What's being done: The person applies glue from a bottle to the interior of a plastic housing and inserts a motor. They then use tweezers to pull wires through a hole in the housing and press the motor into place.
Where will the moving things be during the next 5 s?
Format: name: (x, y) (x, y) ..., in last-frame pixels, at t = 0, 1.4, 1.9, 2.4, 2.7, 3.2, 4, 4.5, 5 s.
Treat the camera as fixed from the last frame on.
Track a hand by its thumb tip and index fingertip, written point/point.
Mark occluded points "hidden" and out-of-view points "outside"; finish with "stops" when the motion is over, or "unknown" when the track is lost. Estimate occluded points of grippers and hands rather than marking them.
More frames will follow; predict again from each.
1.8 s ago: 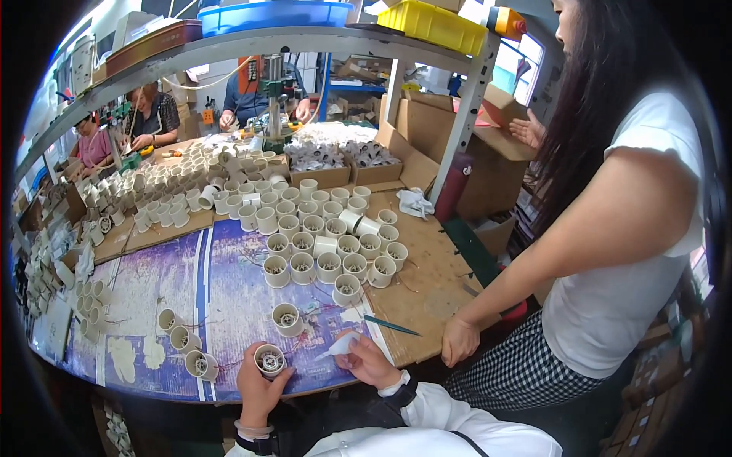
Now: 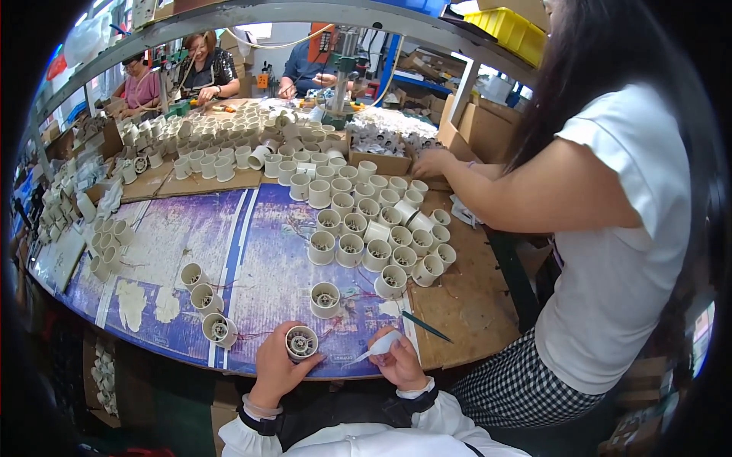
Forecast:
cream plastic housing with motor and wires: (302, 343) (264, 339) (284, 342) (282, 339) (277, 343) (286, 351) (281, 353) (288, 357) (297, 362)
small translucent glue bottle: (383, 344) (379, 351) (415, 345) (393, 337) (399, 337) (395, 342) (389, 354) stops
left hand: (320, 357)/(298, 328) (288, 357)/(261, 318) (306, 362)/(286, 324) (305, 358)/(277, 316) (301, 364)/(273, 319) (308, 369)/(279, 327) (293, 374)/(276, 326) (308, 380)/(281, 330) (315, 385)/(292, 338)
right hand: (396, 341)/(379, 336) (397, 345)/(377, 345) (428, 338)/(406, 339) (409, 329)/(389, 329) (413, 329)/(392, 330) (409, 335)/(391, 338) (394, 351)/(389, 345) stops

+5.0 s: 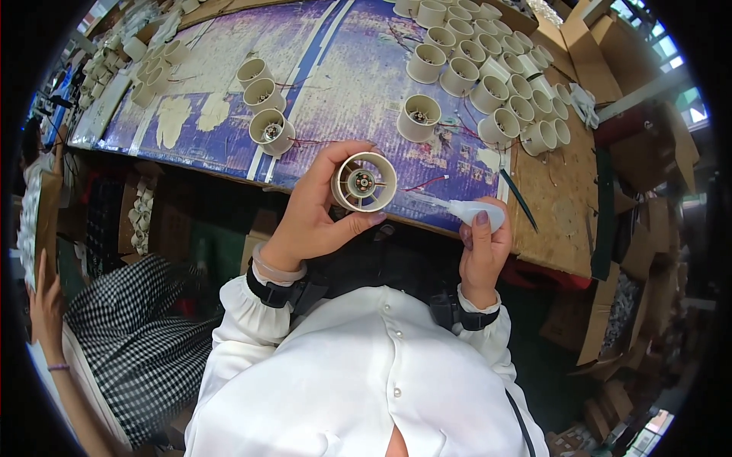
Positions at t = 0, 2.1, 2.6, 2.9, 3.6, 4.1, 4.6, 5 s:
cream plastic housing with motor and wires: (365, 182) (364, 179) (360, 180) (355, 179) (270, 158) (240, 145) stops
cream plastic housing with motor and wires: (420, 117) (420, 117) (420, 117) (420, 117) (420, 117) (420, 117) (414, 122) (388, 129)
small translucent glue bottle: (475, 214) (472, 232) (471, 230) (484, 224) (523, 221) (513, 216) (511, 224) (503, 209)
left hand: (379, 220)/(368, 148) (374, 212)/(365, 149) (369, 214)/(361, 150) (366, 214)/(358, 150) (286, 173)/(257, 139) (336, 152)/(296, 99) (417, 151)/(406, 102) (393, 157)/(383, 109)
right hand: (480, 211)/(476, 202) (459, 240)/(480, 221) (455, 235)/(481, 219) (479, 229)/(489, 216) (538, 226)/(521, 211) (531, 217)/(513, 206) (529, 221)/(507, 216) (522, 211)/(498, 208)

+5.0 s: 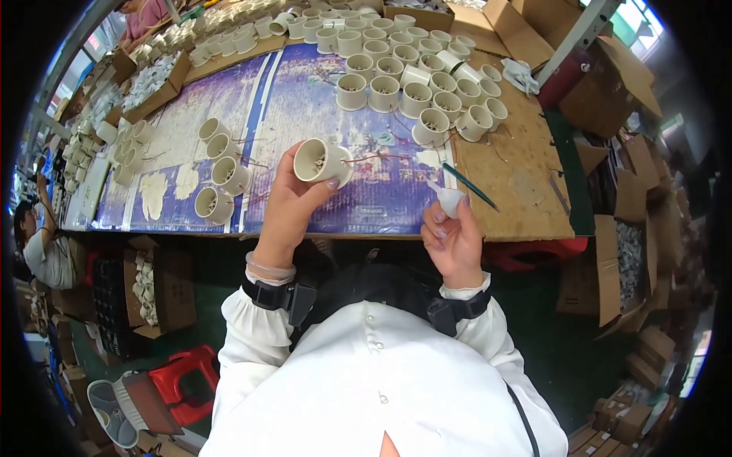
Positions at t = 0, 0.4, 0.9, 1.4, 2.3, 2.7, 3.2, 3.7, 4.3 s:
cream plastic housing with motor and wires: (320, 162) (337, 170) (336, 175) (345, 181) (330, 179) (333, 185) (328, 184) stops
small translucent glue bottle: (450, 200) (470, 212) (478, 212) (479, 210) (444, 204) (437, 200) (432, 204) (423, 204) (420, 198)
left hand: (332, 184)/(316, 146) (350, 196)/(334, 149) (357, 199)/(330, 148) (360, 205)/(334, 152) (347, 202)/(326, 160) (349, 212)/(332, 165) (345, 212)/(328, 165) (337, 211)/(322, 166) (332, 203)/(317, 162)
right hand: (468, 195)/(444, 200) (488, 210)/(465, 207) (489, 211)/(474, 203) (488, 208)/(473, 202) (457, 197)/(442, 198) (453, 194)/(438, 203) (447, 197)/(432, 199) (434, 200)/(419, 193) (431, 197)/(415, 190)

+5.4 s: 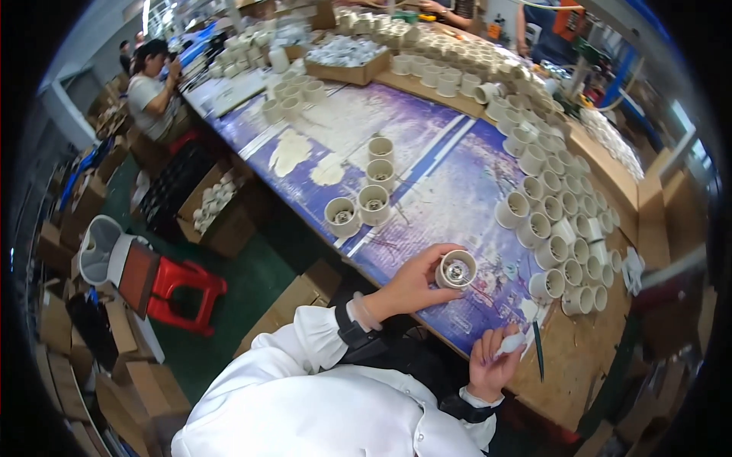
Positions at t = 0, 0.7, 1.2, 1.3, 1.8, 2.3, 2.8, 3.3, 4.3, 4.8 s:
cream plastic housing with motor and wires: (456, 270) (463, 274) (459, 274) (462, 277) (459, 281) (459, 283) (457, 280) (449, 263) (424, 271) (422, 272)
left hand: (457, 297)/(463, 249) (462, 300)/(471, 254) (460, 302)/(468, 257) (461, 302)/(468, 257) (458, 306)/(466, 264) (459, 307)/(467, 264) (458, 307)/(467, 261) (449, 297)/(453, 243) (428, 299)/(425, 240) (430, 304)/(428, 241)
right hand: (524, 342)/(508, 332) (530, 336)/(515, 322) (532, 337)/(516, 325) (532, 339)/(516, 328) (526, 344)/(512, 331) (523, 345)/(507, 335) (526, 341)/(512, 330) (531, 339)/(518, 327) (521, 344)/(515, 330) (510, 346)/(513, 337)

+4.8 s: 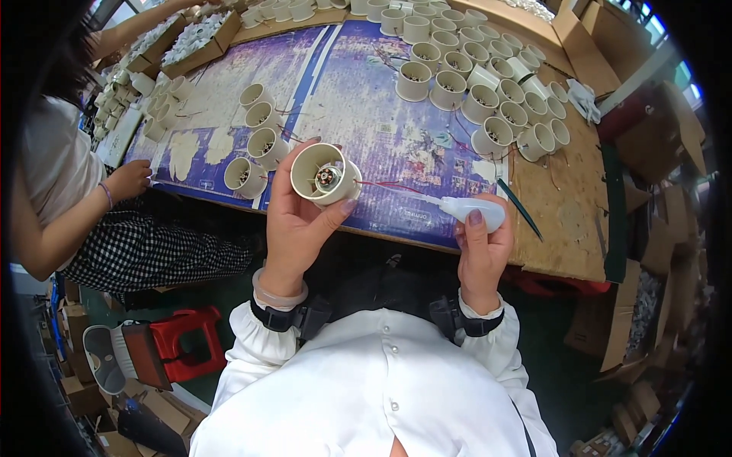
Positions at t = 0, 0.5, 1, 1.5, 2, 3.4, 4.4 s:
cream plastic housing with motor and wires: (324, 175) (329, 175) (346, 186) (352, 192) hidden (344, 196) (228, 175)
small translucent glue bottle: (471, 211) (467, 209) (469, 213) (470, 223) (470, 234) (485, 224) (565, 213)
left hand: (352, 205)/(314, 142) (358, 206)/(319, 142) (366, 215)/(333, 153) (367, 218)/(338, 162) unknown
right hand: (473, 210)/(473, 200) (468, 207)/(468, 198) (471, 211)/(470, 202) (468, 223)/(475, 209) (461, 240)/(479, 222) (489, 231)/(491, 220) (567, 224)/(558, 205)

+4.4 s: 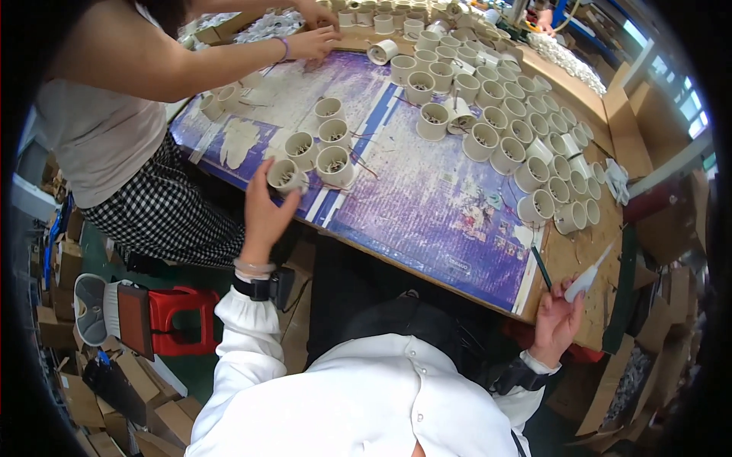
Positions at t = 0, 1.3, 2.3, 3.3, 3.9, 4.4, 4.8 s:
cream plastic housing with motor and wires: (301, 150) hidden (295, 127) hidden hidden (280, 129) (280, 129)
cream plastic housing with motor and wires: (286, 177) hidden (282, 145) hidden hidden (254, 149) (254, 149)
cream plastic housing with motor and wires: (329, 112) (316, 97) (334, 93) hidden hidden (308, 92) (308, 92)
cream plastic housing with motor and wires: (334, 135) (334, 135) (325, 118) hidden hidden (306, 111) (306, 111)
cream plastic housing with motor and wires: (382, 53) (382, 53) (382, 53) (410, 69) (399, 86) (429, 90) (458, 96)
left hand: (295, 192)/(273, 161) (309, 115)/(311, 96) (289, 151)/(284, 113) (386, 23)/(364, 30) (416, 53)/(409, 57) (451, 66)/(443, 59) (440, 53)/(444, 59)
right hand: (581, 293)/(576, 276) (494, 254)/(507, 220) (340, 110)/(343, 88) (408, 88)/(438, 78) (420, 85)/(444, 80) (443, 75)/(465, 64) (563, 295)/(575, 298)

